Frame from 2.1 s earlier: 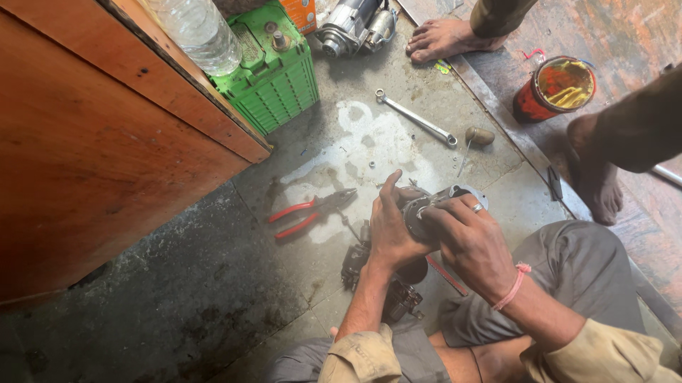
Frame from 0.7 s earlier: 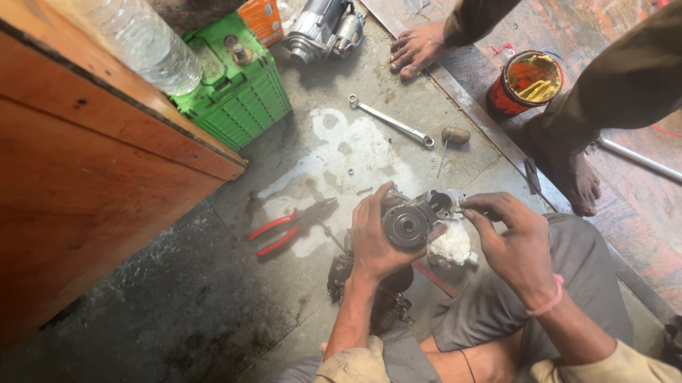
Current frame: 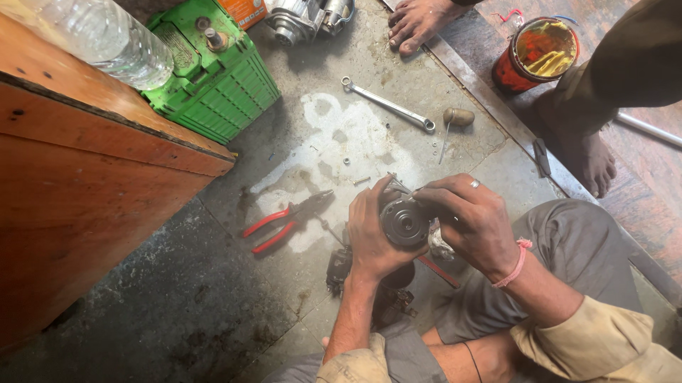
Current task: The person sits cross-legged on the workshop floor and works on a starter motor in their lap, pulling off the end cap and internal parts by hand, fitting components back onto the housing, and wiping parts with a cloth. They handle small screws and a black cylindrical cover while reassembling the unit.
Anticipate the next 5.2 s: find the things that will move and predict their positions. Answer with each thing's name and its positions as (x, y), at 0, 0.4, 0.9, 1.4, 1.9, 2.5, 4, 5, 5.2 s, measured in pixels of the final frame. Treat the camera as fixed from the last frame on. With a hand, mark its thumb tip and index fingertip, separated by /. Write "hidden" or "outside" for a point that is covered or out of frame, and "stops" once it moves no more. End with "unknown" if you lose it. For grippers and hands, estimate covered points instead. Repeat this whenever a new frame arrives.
small metal motor part: (451, 209) (445, 217) (429, 205) (451, 194) (438, 185) hidden (445, 216) (443, 235) (447, 244)
left hand: (429, 238)/(390, 176) (427, 237)/(383, 174) (427, 237)/(384, 175) (424, 237)/(383, 175) (424, 235)/(384, 174) (426, 234)/(386, 174) (425, 235)/(396, 177) (407, 237)/(389, 173) (406, 236)/(387, 176)
right hand: (442, 214)/(422, 195) (459, 226)/(457, 202) (436, 206)/(447, 183) (464, 199)/(454, 182) (448, 185)/(442, 174) (462, 185)/(453, 176) (458, 224)/(452, 213) (465, 243)/(449, 225) (461, 252)/(448, 234)

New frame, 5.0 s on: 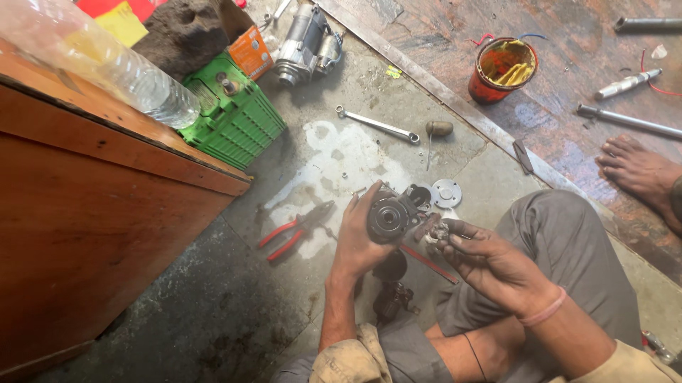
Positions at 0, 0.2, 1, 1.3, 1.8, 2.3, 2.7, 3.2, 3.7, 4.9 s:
grey metal starter motor housing: (394, 215) (392, 214) (376, 203) (375, 202) (376, 198) (377, 198) (385, 198) (388, 195) (394, 189) (385, 197)
small metal motor part: (438, 234) (442, 241) (404, 205) (381, 196) (378, 194) (385, 197) hidden hidden hidden hidden
left hand: (402, 237)/(380, 180) (402, 235)/(379, 182) (390, 210)/(365, 191) (364, 202)/(359, 188) (357, 202)/(361, 188) (403, 222)/(368, 184) (414, 228)/(365, 179) (415, 222)/(364, 177) (420, 219)/(366, 176) (410, 216)/(361, 178)
right hand: (458, 239)/(443, 225) (455, 247)/(443, 233) (414, 212)/(408, 201) (391, 203)/(387, 191) (393, 205)/(386, 194) (395, 202)/(391, 190) (402, 208)/(397, 193) (413, 217)/(391, 196) (413, 216)/(395, 202) (417, 193)/(396, 181)

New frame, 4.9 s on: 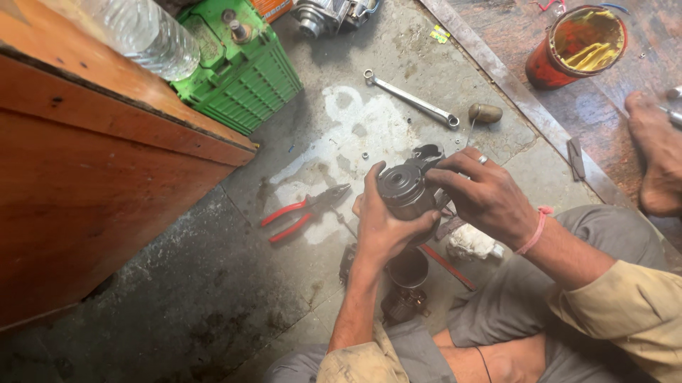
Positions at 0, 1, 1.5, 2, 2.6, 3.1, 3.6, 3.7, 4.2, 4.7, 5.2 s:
grey metal starter motor housing: (408, 188) (395, 194) (383, 193) hidden hidden hidden (422, 238) (428, 236) (425, 243) (431, 245) (436, 244)
small metal motor part: hidden hidden hidden hidden hidden hidden hidden hidden (453, 199) (448, 224) (448, 220)
left hand: (436, 215)/(382, 163) (420, 227)/(373, 169) (397, 204)/(361, 166) (405, 193)/(412, 177) (385, 200)/(391, 197) (390, 200)/(391, 203) (456, 242)/(405, 201) (466, 271)/(391, 210) (465, 266)/(399, 207) (465, 266)/(407, 209) (470, 264)/(414, 208)
right hand: (448, 191)/(427, 175) (428, 235)/(409, 199) (439, 176)/(438, 172) (432, 182)/(427, 184) (413, 190)/(412, 185) (410, 174)/(412, 171) (423, 206)/(420, 188) (438, 202)/(433, 197) (459, 203)/(454, 194) (457, 229)/(451, 215) (469, 227)/(463, 209)

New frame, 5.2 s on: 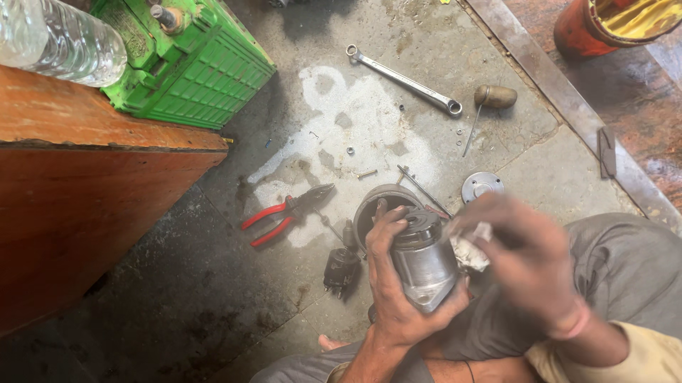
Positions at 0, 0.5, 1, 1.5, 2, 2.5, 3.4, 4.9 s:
grey metal starter motor housing: (424, 262) (424, 263) (446, 261) (461, 243) (453, 223) (461, 229) (396, 240) (395, 243)
small metal motor part: (441, 231) (441, 227) (457, 219) (469, 212) (480, 207) (485, 195) (436, 216) (415, 227)
left hand: (463, 282)/(399, 223) (464, 279)/(402, 221) (487, 283)/(428, 219) (491, 276)/(446, 211) (450, 256)/(449, 221) (441, 274)/(447, 255) (380, 236)/(341, 224) (361, 223)/(352, 237)
right hand: (463, 242)/(456, 224) (462, 241)/(447, 223) (464, 261)/(453, 242) (482, 236)/(468, 218) (483, 205)/(479, 199) (488, 196)/(485, 187) (442, 218)/(439, 208) (437, 231)/(425, 222)

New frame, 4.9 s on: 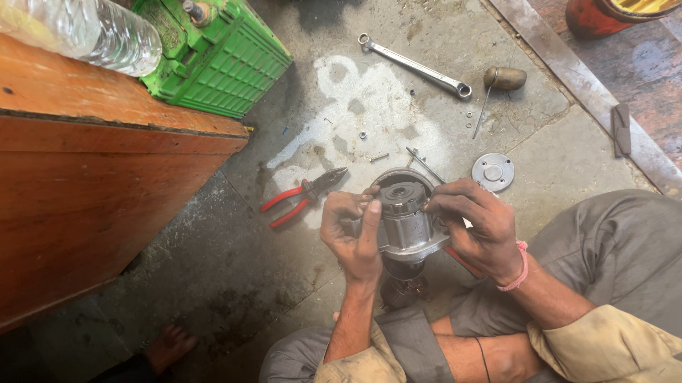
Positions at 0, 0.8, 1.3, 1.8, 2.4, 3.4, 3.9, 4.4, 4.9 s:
grey metal starter motor housing: (405, 221) (393, 223) (394, 225) (393, 226) (392, 226) (406, 224) (406, 222) (413, 223) (413, 224)
small metal motor part: (425, 207) (436, 200) (443, 194) (423, 203) (413, 208) (418, 215) (407, 220) (447, 199) (476, 189)
left hand: (373, 203)/(364, 216) (364, 204)/(353, 216) (359, 206)/(347, 217) (360, 209)/(348, 219) (360, 211)/(349, 221) (377, 212)/(368, 223) (384, 219)/(381, 223) (380, 230)/(386, 223) (380, 230)/(383, 224)
right hand: (446, 212)/(434, 202) (425, 227)/(413, 211) (444, 207)/(436, 189) (432, 208)/(424, 194) (419, 214)/(416, 207) (425, 221)/(431, 210) (415, 229)/(417, 215) (448, 211)/(448, 198) (489, 185)/(478, 179)

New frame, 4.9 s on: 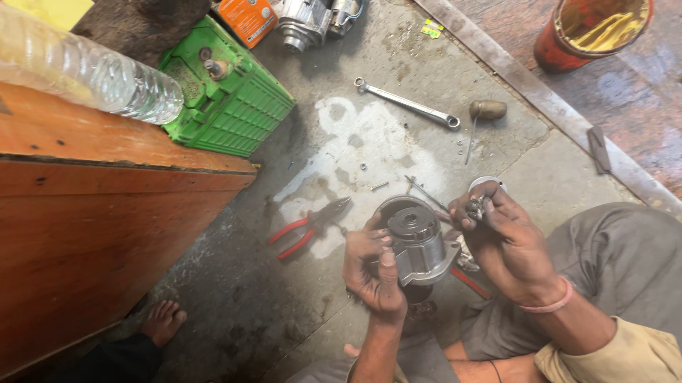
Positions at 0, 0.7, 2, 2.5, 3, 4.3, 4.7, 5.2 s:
grey metal starter motor housing: (419, 246) (419, 248) (409, 245) (410, 245) (404, 250) (400, 250) (408, 244) (409, 241)
small metal motor part: (475, 210) (441, 218) (416, 236) (418, 227) (420, 218) (414, 225) (448, 204) (412, 230)
left hand: (388, 254)/(390, 248) (403, 245)/(389, 257) (392, 240)/(383, 252) (388, 244)/(378, 253) (372, 242)/(363, 252) (368, 240)/(357, 247) (369, 235)/(365, 241) (361, 247)/(375, 243)
right hand: (487, 205)/(475, 200) (446, 221)/(444, 217) (425, 244)/(425, 231) (437, 245)/(431, 233) (431, 224)/(420, 209) (428, 236)/(420, 224) (452, 216)/(448, 203) (429, 238)/(422, 227)

